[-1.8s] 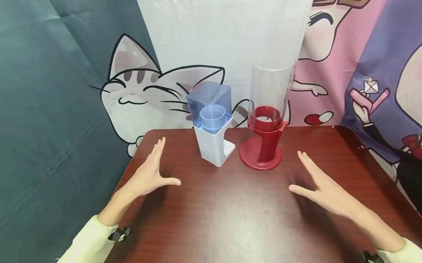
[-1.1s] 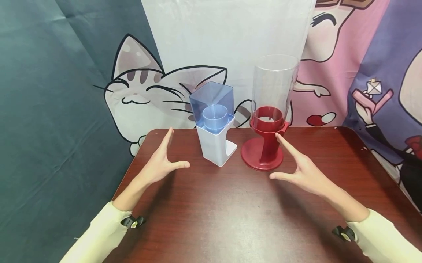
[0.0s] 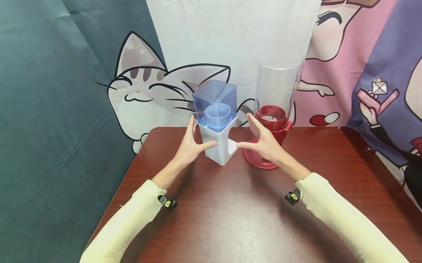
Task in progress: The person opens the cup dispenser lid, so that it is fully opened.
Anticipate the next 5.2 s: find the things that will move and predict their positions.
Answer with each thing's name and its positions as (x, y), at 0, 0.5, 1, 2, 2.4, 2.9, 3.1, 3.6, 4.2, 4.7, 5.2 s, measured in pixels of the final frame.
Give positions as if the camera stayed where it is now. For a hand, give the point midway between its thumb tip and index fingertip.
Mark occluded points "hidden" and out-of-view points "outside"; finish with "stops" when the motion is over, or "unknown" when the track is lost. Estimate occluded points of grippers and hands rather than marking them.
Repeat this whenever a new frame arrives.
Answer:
translucent blue square dispenser lid: (216, 106) (216, 106) (216, 106) (215, 106) (216, 108) (226, 116) (229, 119) (240, 131) (248, 143) (246, 146) (245, 146)
white cup dispenser base: (218, 137) (218, 137) (218, 137) (218, 139) (220, 144) (227, 153) (230, 156) (240, 166) (244, 175) stops
left hand: (202, 127) (207, 125) (209, 127) (206, 125) (206, 129) (213, 136) (215, 139) (224, 149) (230, 158) (230, 162) (229, 162)
right hand: (243, 128) (234, 118) (228, 118) (231, 118) (235, 122) (243, 132) (246, 136) (253, 148) (258, 160) stops

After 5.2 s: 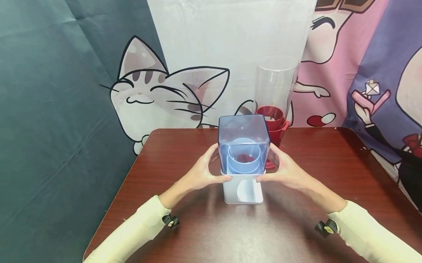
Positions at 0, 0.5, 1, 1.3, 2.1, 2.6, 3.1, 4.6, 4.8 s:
right hand: (256, 160) (255, 142) (252, 130) (250, 128) (251, 129) (251, 131) (251, 129) (251, 133) (254, 128)

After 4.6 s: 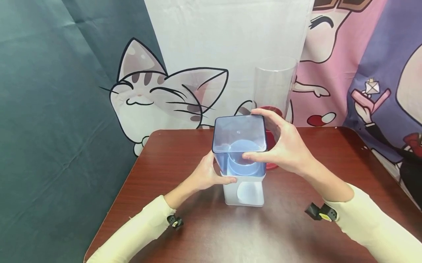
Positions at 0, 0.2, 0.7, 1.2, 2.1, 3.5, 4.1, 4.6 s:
translucent blue square dispenser lid: (240, 145) (244, 144) (259, 137) (282, 136) (313, 135) (322, 144) (318, 148) (319, 148)
white cup dispenser base: (243, 177) (243, 177) (244, 177) (244, 177) (225, 160) (217, 138) stops
left hand: (232, 165) (232, 164) (232, 163) (232, 163) (212, 147) (205, 125) stops
right hand: (249, 133) (252, 128) (268, 120) (292, 115) (329, 117) (335, 131) (331, 133) (331, 135)

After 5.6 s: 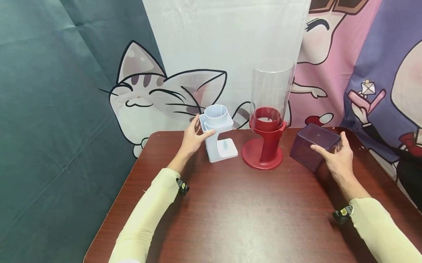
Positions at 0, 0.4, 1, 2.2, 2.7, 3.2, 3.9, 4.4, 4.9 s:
left hand: (205, 122) (206, 122) (199, 117) (221, 89) (243, 91) (253, 97) (260, 102) stops
right hand: (331, 138) (333, 135) (332, 124) (287, 118) (277, 120) (271, 124) (273, 125) stops

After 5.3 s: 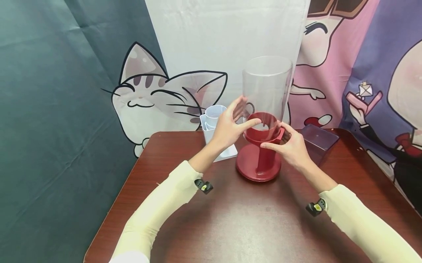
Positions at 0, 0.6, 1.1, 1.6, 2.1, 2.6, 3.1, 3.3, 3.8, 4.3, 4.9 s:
red cup dispenser base: (261, 147) (250, 161) (245, 171) (242, 176) stops
clear cylindrical dispenser lid: (266, 98) (251, 111) (245, 123) (241, 130) stops
left hand: (252, 107) (239, 122) (233, 134) (230, 141) (228, 141) (227, 125) (237, 125) (239, 126) stops
right hand: (268, 133) (258, 146) (255, 157) (252, 162) (250, 162) (248, 158) (245, 162) stops

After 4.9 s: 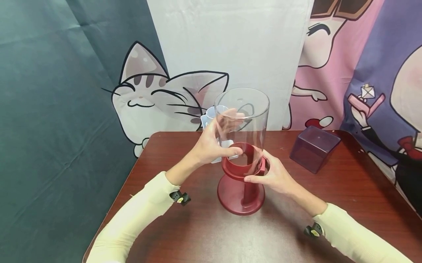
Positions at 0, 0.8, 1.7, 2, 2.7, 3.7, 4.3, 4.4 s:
clear cylindrical dispenser lid: (242, 132) (242, 130) (237, 126) (223, 120) (183, 117) (163, 126) (168, 135) (169, 137)
left hand: (239, 130) (239, 129) (235, 122) (220, 116) (182, 117) (159, 125) (164, 135) (166, 136)

